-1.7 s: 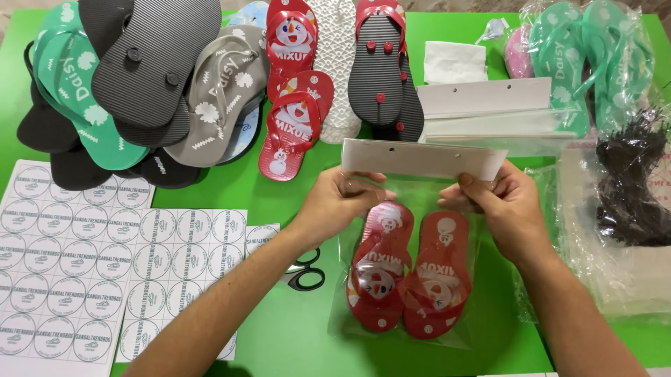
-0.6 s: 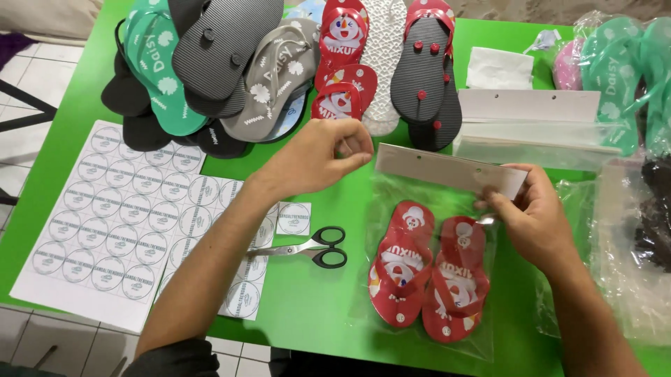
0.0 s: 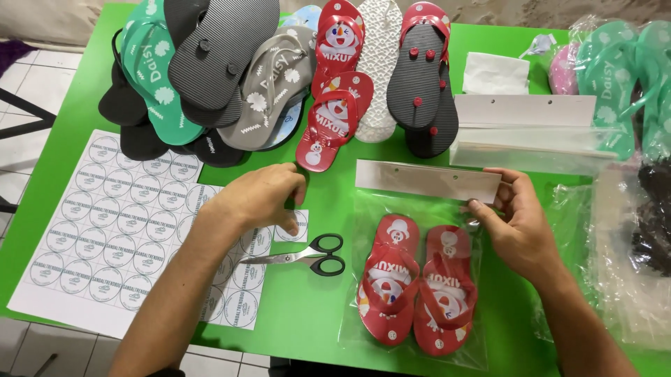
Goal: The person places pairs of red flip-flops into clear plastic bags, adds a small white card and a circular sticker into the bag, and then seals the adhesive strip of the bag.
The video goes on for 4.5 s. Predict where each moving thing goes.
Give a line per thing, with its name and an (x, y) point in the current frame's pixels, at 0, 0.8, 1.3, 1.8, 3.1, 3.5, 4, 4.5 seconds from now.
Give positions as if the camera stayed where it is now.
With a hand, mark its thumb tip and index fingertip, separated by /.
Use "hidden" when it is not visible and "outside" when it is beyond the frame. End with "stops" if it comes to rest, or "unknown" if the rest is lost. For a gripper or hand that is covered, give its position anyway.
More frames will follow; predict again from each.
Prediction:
small white label with round logo: (291, 226) (299, 215) (314, 196) (408, 212) (459, 191) (468, 185) (460, 165) (421, 162)
left hand: (294, 238)/(295, 206) (308, 205)/(303, 203) (323, 190)/(317, 189) (420, 204)/(420, 199) (384, 203)/(383, 170) (388, 204)/(390, 171) (395, 193)/(392, 175) (397, 188)/(392, 181)
right hand: (474, 204)/(484, 175) (469, 207)/(477, 177) (472, 203)/(477, 175) (475, 202)/(485, 179) (481, 195)/(481, 190) (489, 189)/(490, 185) (485, 167)/(488, 159) (439, 158)/(434, 154)

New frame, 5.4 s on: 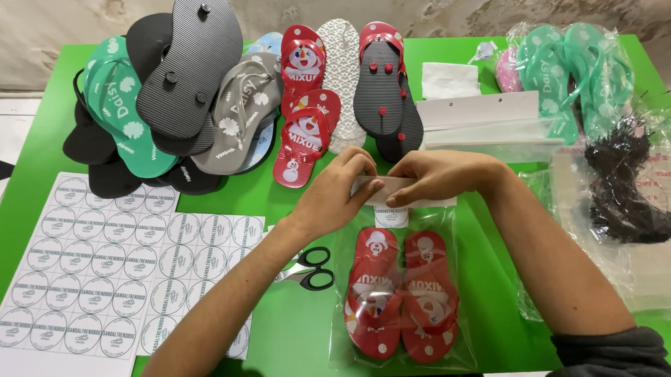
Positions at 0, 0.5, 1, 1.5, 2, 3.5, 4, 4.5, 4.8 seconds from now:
small white label with round logo: (391, 215) (395, 223) (389, 227) (379, 230) (379, 234) (375, 247) stops
right hand: (393, 201)/(403, 206) (387, 201)/(396, 204) (388, 211)/(400, 208) (382, 218)/(390, 209) (378, 218)/(392, 207) (370, 206)/(385, 210) (372, 200)/(385, 206) (397, 193)/(399, 177) (419, 201)/(421, 196)

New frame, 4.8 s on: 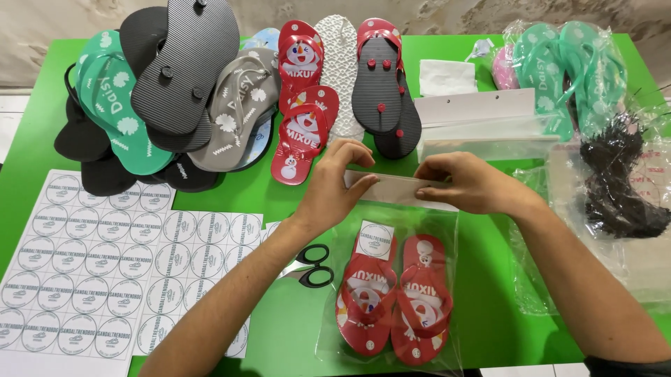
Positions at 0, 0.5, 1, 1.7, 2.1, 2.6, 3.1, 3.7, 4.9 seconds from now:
clear bag with red flip-flops: (395, 274) (397, 271) (398, 271) (425, 214) (442, 222) (448, 243) (446, 259) (426, 192) (426, 157)
small white label with round logo: (374, 241) (380, 236) (384, 235) (406, 202) (410, 215) (412, 229) (415, 232) (397, 172) (382, 185)
left hand: (376, 176)/(369, 164) (375, 180)/(366, 156) (382, 179)/(372, 154) (393, 205)/(396, 198) (395, 215)/(402, 206) (400, 232)/(414, 217) (400, 229)/(419, 212) (379, 178)/(384, 162) (379, 166)/(382, 146)
right hand: (418, 196)/(420, 191) (425, 194)/(426, 194) (412, 205)/(416, 197) (461, 175)/(452, 156) (501, 140)/(472, 137) (482, 177)/(447, 176) (482, 214)/(422, 209) (591, 143)/(471, 146) (478, 126)/(483, 101)

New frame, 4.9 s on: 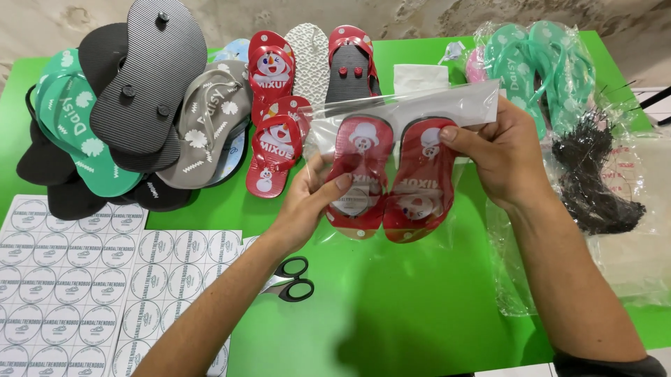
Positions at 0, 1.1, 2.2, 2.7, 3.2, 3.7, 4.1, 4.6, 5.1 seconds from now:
clear bag with red flip-flops: (396, 165) (412, 147) (587, 1) (580, 59) (565, 67) (566, 75) stops
small white label with round logo: (354, 196) (371, 166) (552, 11) (554, 68) hidden hidden hidden hidden hidden
left hand: (347, 177)/(352, 156) (378, 205)/(369, 168) (393, 256)/(399, 234) (393, 252)/(397, 235) (391, 251)/(395, 236) stops
right hand: (445, 132)/(449, 107) (511, 86)/(476, 100) outside (630, 18)/(604, 29) (600, 47)/(593, 61) (604, 58)/(609, 43) (613, 45)/(635, 35) (554, 81)/(570, 50) (420, 242)/(409, 223)

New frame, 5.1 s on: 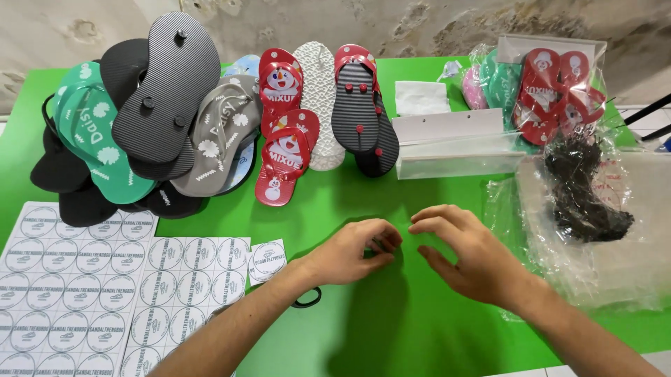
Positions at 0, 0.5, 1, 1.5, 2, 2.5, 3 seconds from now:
left hand: (391, 256)/(397, 244) (386, 257)/(381, 247) (387, 257)/(389, 246) (389, 255)/(392, 245) (393, 253)/(383, 252) stops
right hand: (424, 248)/(413, 231) (385, 254)/(381, 244) (393, 237)/(391, 233) (396, 228)/(394, 225) (369, 163)/(372, 113) (351, 162)/(352, 124) (356, 165)/(365, 137)

